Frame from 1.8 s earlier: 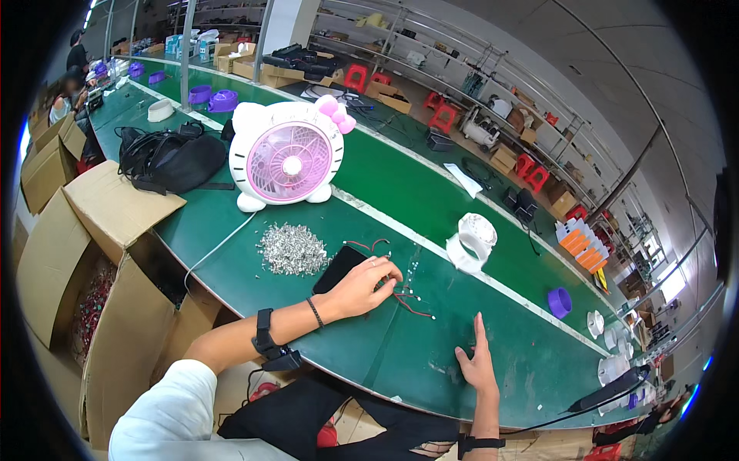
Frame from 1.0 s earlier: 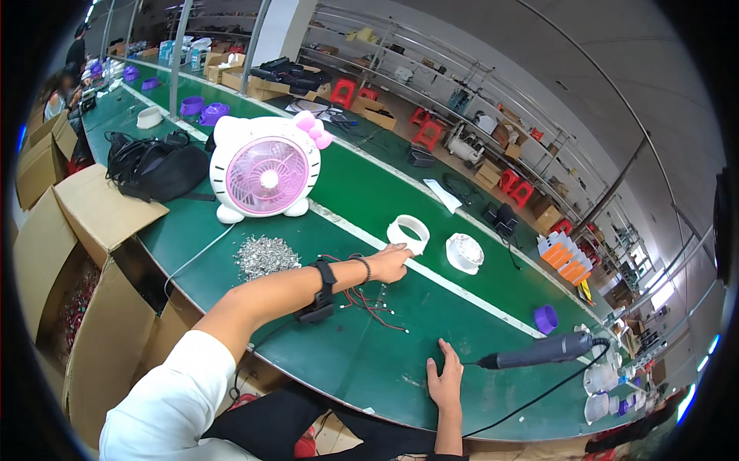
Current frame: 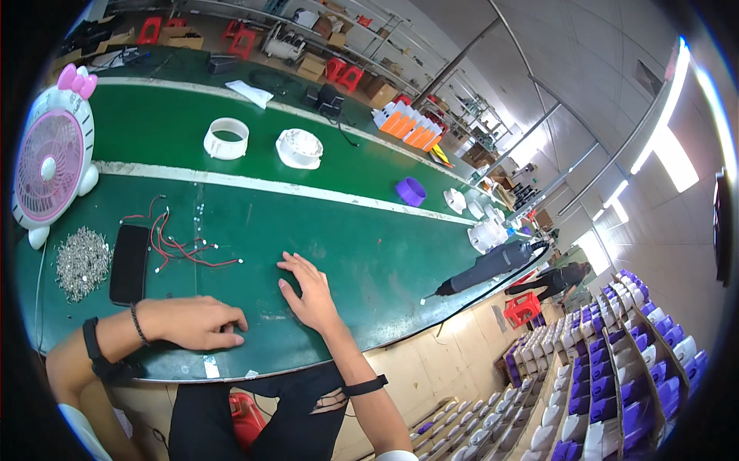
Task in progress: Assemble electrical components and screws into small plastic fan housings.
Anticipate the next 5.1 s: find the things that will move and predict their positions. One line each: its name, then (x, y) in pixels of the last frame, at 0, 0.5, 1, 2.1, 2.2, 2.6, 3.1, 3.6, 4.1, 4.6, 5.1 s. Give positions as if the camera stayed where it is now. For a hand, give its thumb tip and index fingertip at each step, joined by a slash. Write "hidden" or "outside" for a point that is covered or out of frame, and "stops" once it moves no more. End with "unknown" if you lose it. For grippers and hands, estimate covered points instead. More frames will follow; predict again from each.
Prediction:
white plastic ring housing: hidden hidden hidden hidden hidden hidden (103, 120) (115, 124) (206, 303) (195, 334) (168, 316)
dark gray electric screwdriver: (487, 267) (487, 267) (487, 267) (487, 267) (487, 267) (487, 267) (487, 267) (487, 267) (456, 261) (450, 261) (380, 289)
left hand: (240, 343)/(239, 330) (234, 333)/(231, 320) (233, 325)/(235, 314) (280, 242)/(288, 242) (269, 224)/(283, 226) (268, 272)/(270, 269) (240, 223)/(244, 218) (126, 132)/(122, 126) (276, 333)/(280, 316) (250, 350)/(252, 334) (260, 348)/(259, 335)
right hand: (284, 283)/(283, 265) (283, 283)/(283, 265) (284, 283)/(283, 265) (178, 397)/(177, 366) (187, 391)/(185, 366) (189, 400)/(202, 359) (286, 370)/(291, 342) (442, 299)/(485, 272) (453, 273)/(456, 264) (448, 261)/(466, 240) (341, 272)/(350, 251)

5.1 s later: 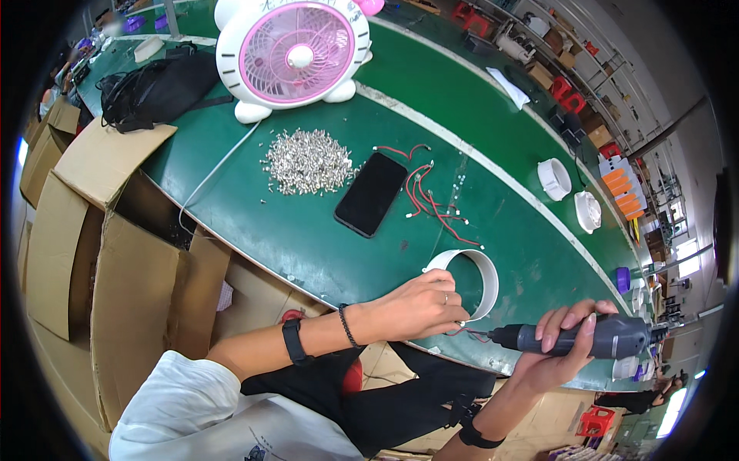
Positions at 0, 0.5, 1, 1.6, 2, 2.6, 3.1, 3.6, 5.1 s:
white plastic ring housing: (462, 285) (438, 268) (433, 261) (402, 260) (392, 249) (406, 251) (401, 246) (408, 260) (490, 333)
dark gray electric screwdriver: (574, 337) (558, 329) (555, 324) (571, 334) (555, 320) (551, 320) (549, 318) (558, 320) (638, 373)
left hand: (455, 331)/(461, 320) (457, 333)/(460, 324) (457, 333)/(467, 323) (466, 307)/(467, 295) (454, 320)/(461, 296) (452, 330)/(455, 320) (453, 330)/(456, 320) (455, 330)/(454, 319) (444, 321)/(452, 313)
right hand: (594, 316)/(600, 301) (597, 311)/(584, 304) (593, 308)/(578, 301) (619, 316)/(602, 307) (593, 297)/(580, 293) (591, 299)/(577, 294) (588, 294)/(574, 291) (591, 290)/(584, 287) (464, 315)/(471, 314)

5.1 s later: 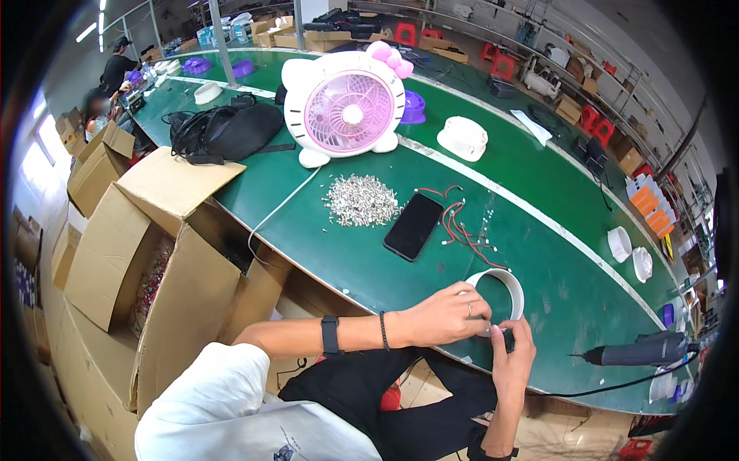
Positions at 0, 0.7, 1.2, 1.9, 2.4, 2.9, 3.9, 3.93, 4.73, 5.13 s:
white plastic ring housing: (493, 300) (527, 324) (598, 231) stops
purple plastic ring housing: hidden hidden hidden hidden hidden (401, 108) (501, 232) (500, 252) (505, 309) (505, 309)
dark gray electric screwdriver: (637, 352) (637, 352) (637, 352) (637, 352) (637, 352) (637, 352) (665, 325) (664, 326) (604, 319) (539, 254)
left hand: (476, 333)/(482, 326) (464, 206)/(464, 191) (444, 279)/(453, 266) (413, 135)/(413, 122) (417, 139)/(412, 136) (419, 139)/(412, 134) (497, 291)/(501, 241) (492, 311)/(499, 260) (496, 347)/(505, 338) (497, 347)/(505, 339)
right hand: (495, 329)/(501, 329) (526, 346)/(533, 345) (510, 352)/(540, 320) (574, 369)/(614, 372) (573, 365)/(606, 349) (580, 384)/(612, 379) (632, 338)/(658, 339) (635, 337)/(658, 338) (595, 318)/(604, 321) (597, 306)/(597, 309)

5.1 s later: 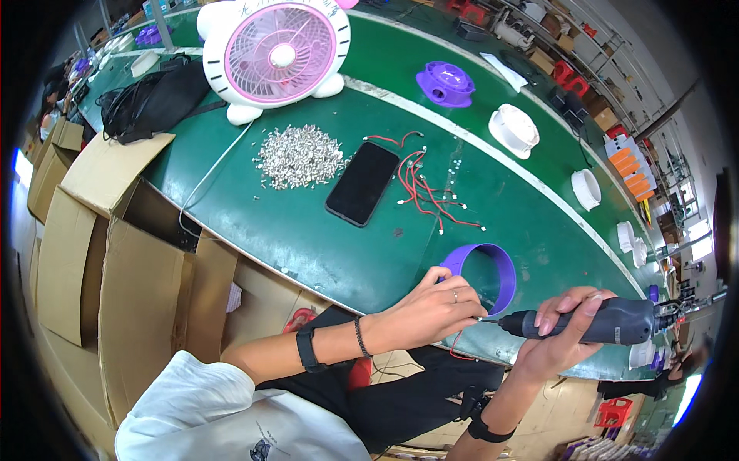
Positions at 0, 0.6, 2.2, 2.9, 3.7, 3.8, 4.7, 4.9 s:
dark gray electric screwdriver: (581, 322) (532, 302) (537, 294) (550, 299) (560, 294) (561, 295) (655, 350) (655, 350)
right hand: (594, 296)/(592, 295) (589, 285)/(586, 289) (594, 283)/(583, 287) (597, 285)/(589, 285) (591, 262)/(584, 272) (591, 262)/(585, 272) (527, 304)/(548, 291) (512, 304)/(534, 286)

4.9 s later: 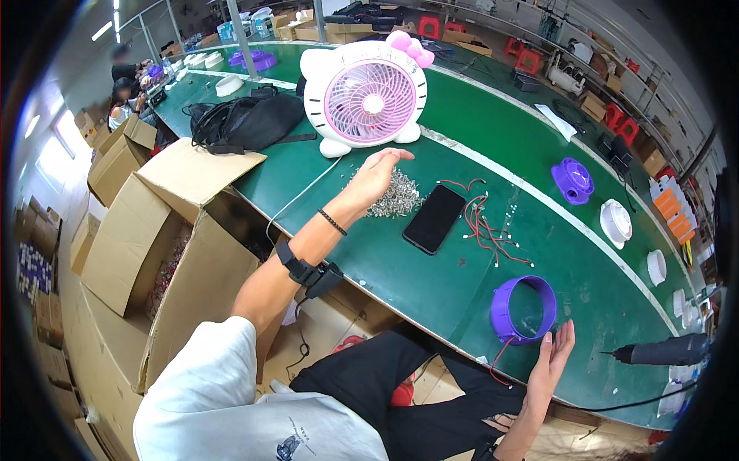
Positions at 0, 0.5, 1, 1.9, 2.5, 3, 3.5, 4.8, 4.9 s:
purple plastic ring housing: (523, 309) (525, 309) (523, 306) (526, 307) (536, 314) (577, 253) (614, 219) stops
left hand: (396, 154)/(411, 157) (502, 343)/(515, 329) (501, 337)/(509, 331) (505, 336)/(515, 329) (489, 204)/(492, 190) (448, 303)/(455, 293) stops
right hand: (552, 336)/(573, 321) (539, 336)/(544, 322) (535, 335)/(541, 321) (533, 335)/(540, 323) (541, 340)/(545, 335) (544, 346)/(573, 319) (527, 353)/(544, 335) (570, 235)/(582, 232) (564, 242)/(574, 239)

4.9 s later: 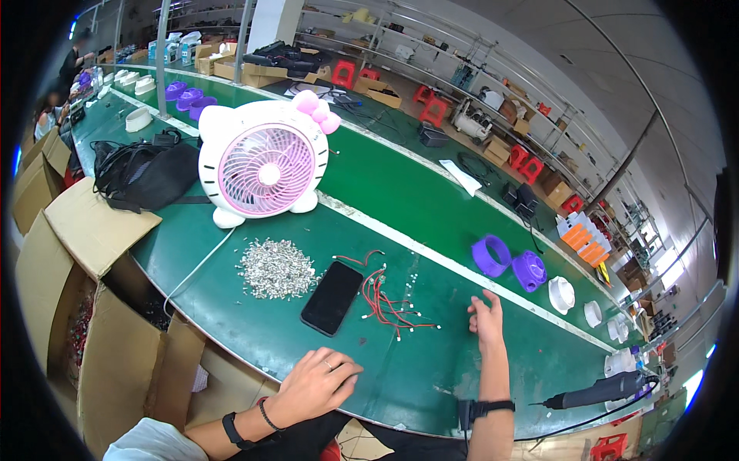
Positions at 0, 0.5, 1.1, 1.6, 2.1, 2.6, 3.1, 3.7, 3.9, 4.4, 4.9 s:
purple plastic ring housing: hidden hidden (335, 160) (335, 160) (337, 158) (467, 376) (432, 389) (425, 365) (428, 360) stops
dark gray electric screwdriver: (598, 392) (598, 392) (598, 392) (598, 392) (598, 392) (598, 392) (595, 398) (521, 391) (508, 374) (480, 363) (484, 368)
bunch of red wires with white connectors: (383, 304) (378, 298) (394, 279) stops
left hand: (352, 380)/(358, 371) (357, 378)/(359, 369) (356, 378)/(359, 371) (412, 285)/(418, 271) (346, 183)/(343, 177) (418, 354)/(423, 344) (427, 413)/(438, 398) (425, 402)/(432, 388) (425, 395)/(431, 388) (427, 396)/(432, 392) (432, 398)/(436, 391)
right hand: (473, 299)/(483, 293) (380, 317)/(400, 297) (400, 287)/(411, 263) (489, 410)/(513, 396) (481, 404)/(498, 402) (545, 422)/(576, 415) (611, 368)/(613, 356) (527, 356)/(537, 352) (516, 348)/(527, 345) (526, 347)/(529, 346) (527, 347)/(529, 347)

